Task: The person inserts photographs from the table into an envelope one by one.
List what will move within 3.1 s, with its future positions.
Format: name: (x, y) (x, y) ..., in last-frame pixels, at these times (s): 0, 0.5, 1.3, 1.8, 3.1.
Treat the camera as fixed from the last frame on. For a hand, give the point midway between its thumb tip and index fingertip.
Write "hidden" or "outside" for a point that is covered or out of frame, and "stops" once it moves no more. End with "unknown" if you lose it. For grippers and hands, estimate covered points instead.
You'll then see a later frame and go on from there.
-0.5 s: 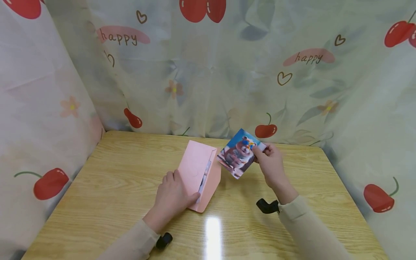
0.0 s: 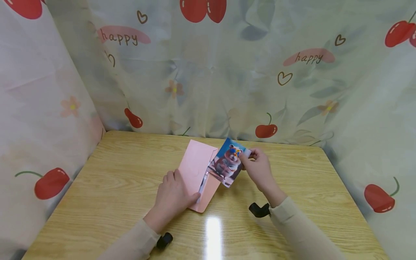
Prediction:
photograph of a hamster with sunglasses: (228, 162) (219, 174) (212, 176) (209, 181) (204, 180)
right hand: (241, 153) (230, 162) (222, 164) (215, 167) (208, 167)

